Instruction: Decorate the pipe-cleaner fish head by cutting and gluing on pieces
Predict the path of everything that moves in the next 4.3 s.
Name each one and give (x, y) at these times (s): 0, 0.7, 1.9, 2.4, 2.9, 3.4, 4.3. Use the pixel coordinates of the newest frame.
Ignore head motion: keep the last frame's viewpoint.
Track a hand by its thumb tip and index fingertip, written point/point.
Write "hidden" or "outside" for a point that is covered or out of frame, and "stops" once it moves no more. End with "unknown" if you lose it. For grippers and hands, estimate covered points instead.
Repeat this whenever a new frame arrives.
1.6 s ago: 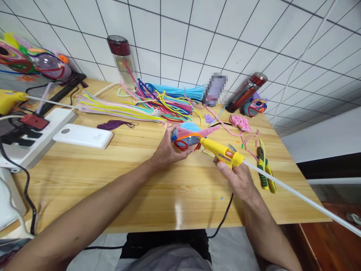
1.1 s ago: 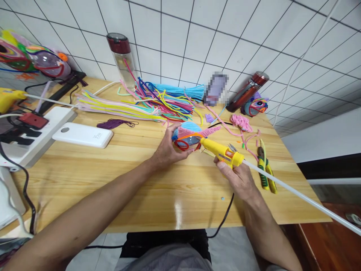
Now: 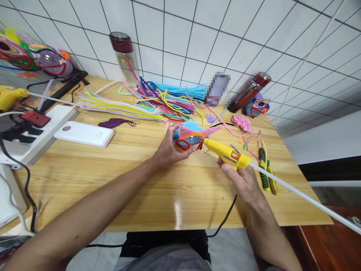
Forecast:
pipe-cleaner fish head with pink fins: (189, 136) (189, 137) (173, 122) (178, 124) (183, 128) (184, 131) (188, 136)
yellow hot glue gun: (227, 154) (223, 154) (211, 152) (188, 164) (187, 167) stops
short yellow pipe-cleaner piece: hidden hidden hidden (205, 153) (211, 152) (216, 142) (192, 137)
left hand: (193, 151)/(182, 124) (193, 151)/(182, 124) (180, 130)/(160, 114) (185, 134)/(166, 116) (190, 142)/(175, 117) (193, 145)/(180, 118) (197, 150)/(186, 123)
right hand: (221, 162)/(217, 166) (218, 163)/(216, 166) (211, 162)/(208, 147) (207, 164)/(204, 158) (215, 156)/(215, 156) (223, 147)/(220, 146) (198, 139)/(196, 141)

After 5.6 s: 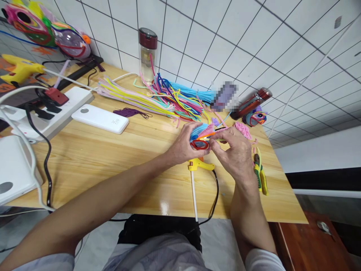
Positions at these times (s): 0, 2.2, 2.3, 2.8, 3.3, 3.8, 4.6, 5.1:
short yellow pipe-cleaner piece: (208, 135) (211, 134) (211, 134) (210, 132) (210, 129) (205, 123) (206, 120) (208, 127)
left hand: (208, 151)/(203, 124) (193, 135)/(195, 123) (193, 135)/(195, 123) (195, 133)/(195, 124) (196, 132)/(196, 120) (194, 127)/(191, 119) (189, 125)/(194, 122) (196, 130)/(195, 116)
right hand: (213, 140)/(210, 141) (224, 137)/(220, 138) (224, 137)/(220, 138) (225, 137)/(219, 138) (224, 136)/(216, 137) (212, 137)/(210, 128) (226, 136)/(222, 127) (226, 136)/(220, 124)

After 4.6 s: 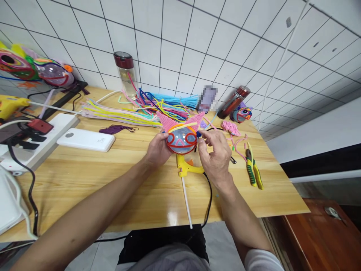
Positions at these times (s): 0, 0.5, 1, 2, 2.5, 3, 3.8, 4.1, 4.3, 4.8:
short yellow pipe-cleaner piece: (183, 127) (186, 133) (185, 131) (184, 130) (189, 136) (191, 138) stops
left hand: (170, 134)/(176, 129) (176, 137)/(176, 124) (176, 136)/(177, 125) (175, 135)/(175, 125) (182, 142)/(172, 127) (184, 146)/(173, 129) stops
right hand: (203, 139)/(197, 132) (204, 139)/(196, 129) (203, 140)/(194, 136) (200, 141)/(194, 135) (193, 137)/(194, 134) stops

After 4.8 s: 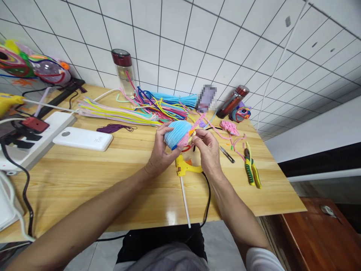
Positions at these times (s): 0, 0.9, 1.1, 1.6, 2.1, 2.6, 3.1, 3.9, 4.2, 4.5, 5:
short yellow pipe-cleaner piece: (191, 136) (191, 135) (191, 136) (190, 135) (185, 132) (183, 129) (188, 135) (188, 139) (188, 140) (189, 140) (187, 135)
left hand: (182, 147)/(172, 130) (181, 146)/(171, 129) (182, 146)/(171, 129) (181, 145)/(171, 129) (174, 138)/(170, 126) (170, 132)/(174, 129) (180, 142)/(173, 128) (181, 146)/(172, 130) (182, 147)/(173, 131) (183, 148)/(174, 131) (180, 144)/(170, 128)
right hand: (192, 136)/(194, 133) (192, 136)/(193, 133) (193, 135)/(192, 133) (191, 135)/(192, 134) (197, 134)/(196, 130) (200, 141)/(195, 131) (190, 135)/(193, 137) (192, 134)/(194, 136) (193, 133)/(195, 137) (195, 133)/(196, 137) (198, 133)/(193, 135)

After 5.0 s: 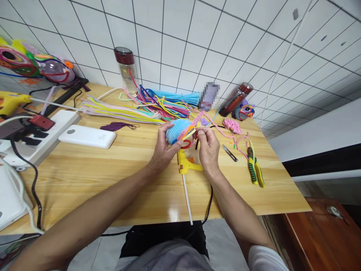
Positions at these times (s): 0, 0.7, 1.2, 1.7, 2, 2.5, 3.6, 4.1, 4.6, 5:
pipe-cleaner fish head with pink fins: (180, 133) (182, 133) (182, 134) (183, 135) (182, 134) (181, 134) (183, 133) (186, 137) (188, 134) (187, 134)
short yellow pipe-cleaner piece: (189, 133) (185, 127) (183, 126) (183, 125) (183, 125) (182, 125) (184, 126) (188, 131) stops
left hand: (182, 142)/(172, 126) (176, 133)/(172, 124) (173, 131)/(175, 124) (172, 130)/(173, 121) (171, 130)/(173, 121) (171, 130)/(172, 121) (173, 132)/(172, 123) (178, 135)/(178, 127) (181, 134)/(182, 126) (183, 133)/(181, 127)
right hand: (200, 130)/(195, 133) (201, 131)/(196, 128) (207, 129)/(204, 125) (203, 130)/(201, 127) (205, 129)/(204, 125) (203, 129)/(203, 126) (199, 126)/(198, 134) stops

